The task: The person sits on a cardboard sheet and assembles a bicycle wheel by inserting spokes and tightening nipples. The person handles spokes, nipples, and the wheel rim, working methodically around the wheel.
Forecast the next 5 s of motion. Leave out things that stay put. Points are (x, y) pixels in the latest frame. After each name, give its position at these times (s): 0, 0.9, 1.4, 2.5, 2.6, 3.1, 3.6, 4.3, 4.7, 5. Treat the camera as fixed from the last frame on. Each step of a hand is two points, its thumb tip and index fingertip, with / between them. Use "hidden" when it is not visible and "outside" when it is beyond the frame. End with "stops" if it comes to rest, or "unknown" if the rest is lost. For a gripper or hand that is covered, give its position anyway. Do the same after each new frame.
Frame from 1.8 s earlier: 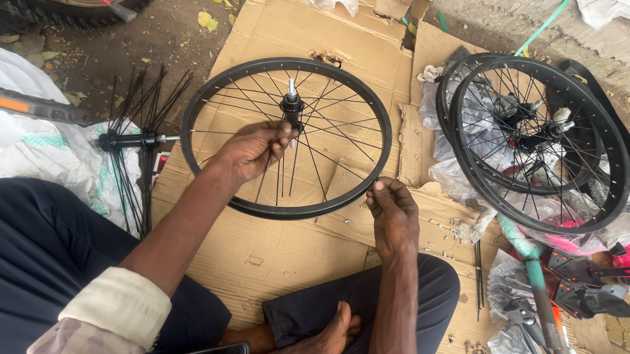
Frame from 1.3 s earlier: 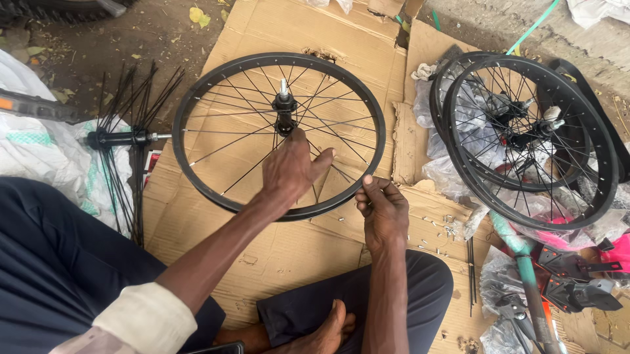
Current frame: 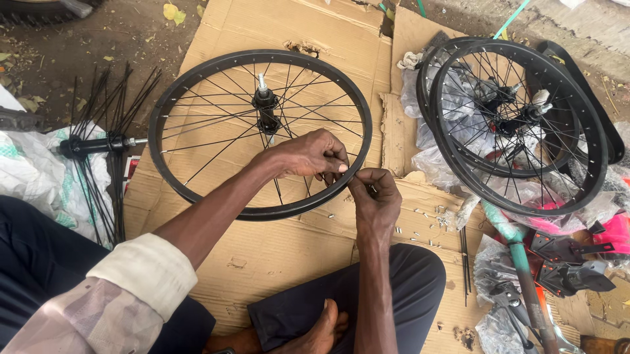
left hand: (345, 172)/(342, 174) (344, 164)/(351, 155) (342, 168)/(351, 149) (353, 149)/(359, 136) (349, 151)/(353, 145) (346, 174)/(345, 172) (345, 175)/(343, 171) (343, 178)/(344, 174) stops

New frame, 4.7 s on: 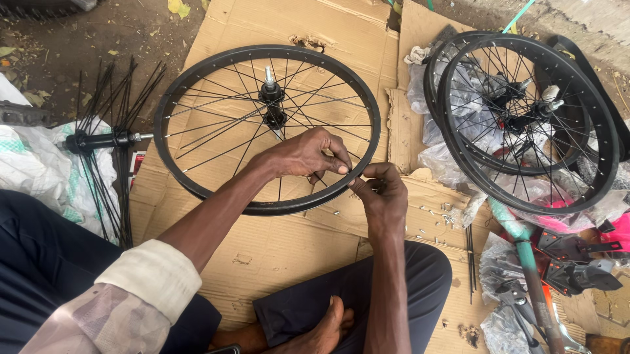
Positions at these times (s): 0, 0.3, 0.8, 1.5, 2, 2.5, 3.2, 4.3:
left hand: (347, 174)/(348, 172) (346, 175)/(347, 173) (346, 158)/(332, 163) (350, 162)/(339, 165) (351, 161)/(340, 166) (354, 161)/(340, 165) (352, 162)/(340, 164) (345, 166)/(336, 168)

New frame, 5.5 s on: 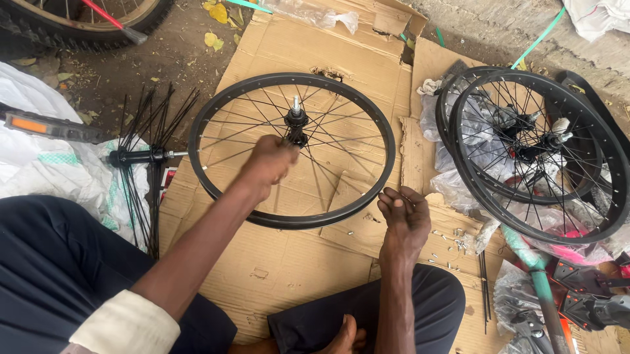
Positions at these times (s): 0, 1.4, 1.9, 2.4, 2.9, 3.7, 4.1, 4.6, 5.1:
left hand: (294, 150)/(290, 152) (340, 158)/(323, 150) (369, 187)/(363, 194) (366, 178)/(364, 169) (368, 180)/(363, 169) (369, 184)/(369, 171) (365, 178)/(368, 166) (367, 178)/(373, 157) (378, 157)/(376, 151)
right hand: (396, 199)/(400, 191) (378, 196)/(377, 191) (382, 197)/(390, 191) (383, 193)/(385, 187) (374, 193)/(382, 193) (371, 192)/(375, 187) (372, 190)/(374, 186) (371, 187)/(373, 184) (387, 204)/(390, 186)

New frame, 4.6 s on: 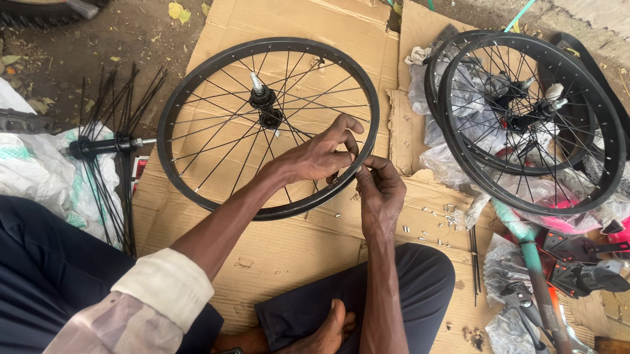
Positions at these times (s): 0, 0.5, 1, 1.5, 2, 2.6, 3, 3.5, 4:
left hand: (353, 157)/(359, 134) (365, 134)/(363, 128) (360, 182)/(346, 178) (349, 153)/(349, 143) (349, 156)/(347, 145) (349, 155)/(347, 146) (349, 158)/(347, 148) (351, 157)/(344, 146) (348, 159)/(355, 139)
right hand: (358, 166)/(361, 163) (375, 182)/(378, 164) (387, 172)/(381, 174) (372, 174)/(374, 162) (365, 171)/(369, 163) (355, 172)/(366, 174) (358, 173)/(366, 172) (355, 171)/(359, 167) (352, 171)/(357, 167)

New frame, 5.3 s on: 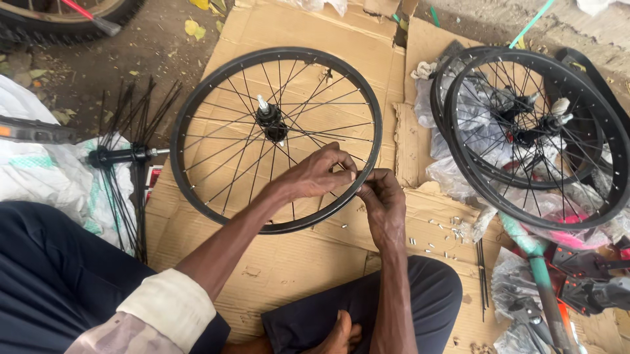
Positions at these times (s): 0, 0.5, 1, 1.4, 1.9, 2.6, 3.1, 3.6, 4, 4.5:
left hand: (355, 181)/(350, 180) (353, 177)/(349, 179) (356, 178)/(348, 180) (357, 177)/(346, 182) (354, 178)/(348, 179) (289, 141)/(278, 130) (289, 132)/(288, 125) (295, 133)/(284, 125) (295, 122)/(293, 120) (294, 121)/(292, 128)
right hand: (357, 185)/(362, 180) (357, 185)/(363, 180) (357, 184)/(361, 182) (359, 185)/(361, 182) (359, 183)/(362, 181) (362, 174)/(363, 173) (363, 177)/(364, 174) (366, 172)/(366, 170) (367, 170)/(367, 169) (369, 168)/(368, 167)

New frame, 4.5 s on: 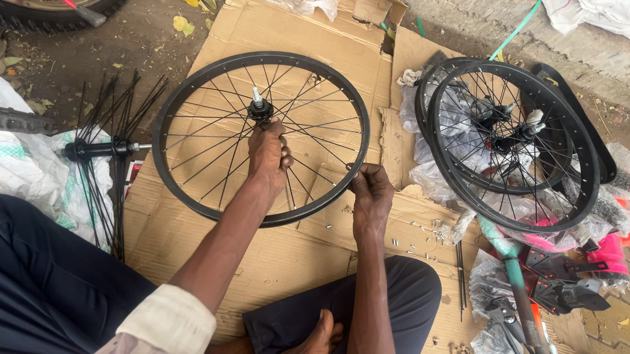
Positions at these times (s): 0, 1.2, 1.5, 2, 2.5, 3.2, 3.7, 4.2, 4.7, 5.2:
left hand: (281, 122)/(279, 128) (324, 156)/(313, 150) (323, 157)/(318, 157) (323, 154)/(319, 158) (322, 155)/(319, 157) (325, 158)/(321, 158) (324, 157)/(309, 157) (341, 170)/(347, 156) (344, 169)/(349, 153) (342, 168)/(351, 146)
right hand: (354, 170)/(353, 169) (385, 207)/(382, 208) (386, 213)/(384, 214) (367, 183)/(366, 175) (350, 183)/(358, 182) (351, 185)/(360, 184) (350, 183)/(354, 178) (348, 177)/(352, 174) (349, 178)/(350, 174) (370, 183)/(370, 177)

